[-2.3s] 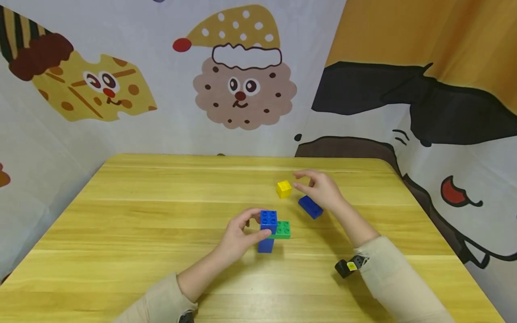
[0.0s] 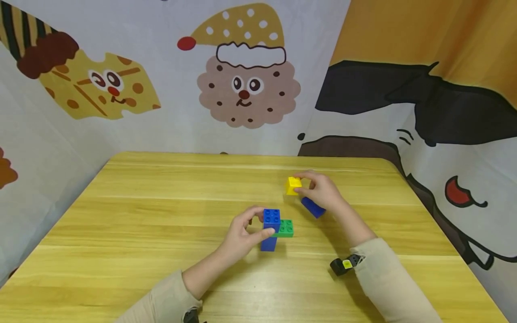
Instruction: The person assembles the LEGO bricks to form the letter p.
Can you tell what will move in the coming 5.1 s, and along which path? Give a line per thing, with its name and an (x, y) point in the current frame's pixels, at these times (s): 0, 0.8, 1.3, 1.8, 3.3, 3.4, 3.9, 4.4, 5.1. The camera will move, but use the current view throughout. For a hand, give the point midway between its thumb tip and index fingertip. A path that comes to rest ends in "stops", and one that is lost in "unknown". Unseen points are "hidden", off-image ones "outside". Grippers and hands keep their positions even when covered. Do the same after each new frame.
yellow square brick: (293, 186) (300, 188) (301, 198) (300, 208) (297, 221) stops
right hand: (296, 183) (303, 186) (304, 198) (303, 209) (298, 221) (297, 222) (295, 222) (296, 221) (315, 209)

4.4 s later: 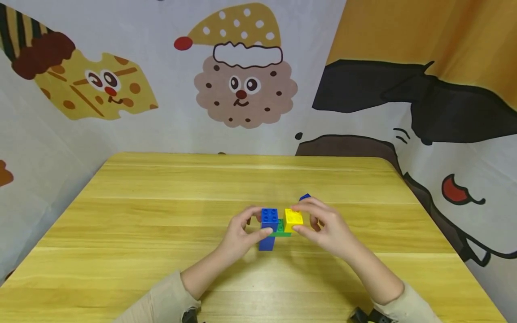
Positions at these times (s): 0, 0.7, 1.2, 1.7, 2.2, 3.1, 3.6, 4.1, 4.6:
right hand: (294, 220) (312, 208) (318, 199) (317, 201) (315, 205) (315, 207) (316, 207) (318, 202) (316, 200)

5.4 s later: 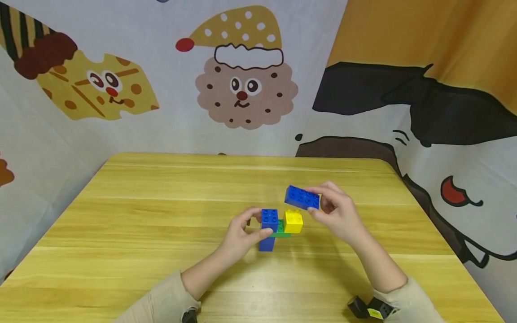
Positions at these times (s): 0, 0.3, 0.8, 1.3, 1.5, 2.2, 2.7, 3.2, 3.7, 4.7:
long blue brick: (302, 198) (297, 201) (289, 206) (283, 209) (282, 210) stops
right hand: (309, 202) (304, 204) (295, 209) (288, 211) (287, 211) (285, 213) (283, 213) (284, 215) (282, 215) (286, 213)

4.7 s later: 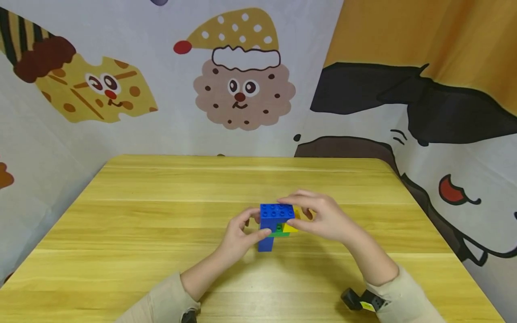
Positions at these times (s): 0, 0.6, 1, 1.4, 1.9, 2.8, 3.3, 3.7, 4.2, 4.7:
yellow square brick: (290, 225) (290, 225) (290, 225) (293, 221) (292, 220) (288, 206) (286, 204) (283, 203) stops
long blue brick: (277, 213) (277, 212) (277, 212) (276, 212) (277, 209) (273, 192) (273, 191) (270, 190) stops
blue and green brick stack: (269, 232) (269, 233) (269, 233) (269, 232) (269, 233) (267, 225) (267, 224) stops
left hand: (270, 223) (270, 223) (269, 223) (266, 223) (264, 219) (263, 201) stops
right hand: (284, 213) (295, 215) (295, 217) (296, 218) (296, 215) (290, 197) (288, 195) (286, 195) (283, 195) (280, 198)

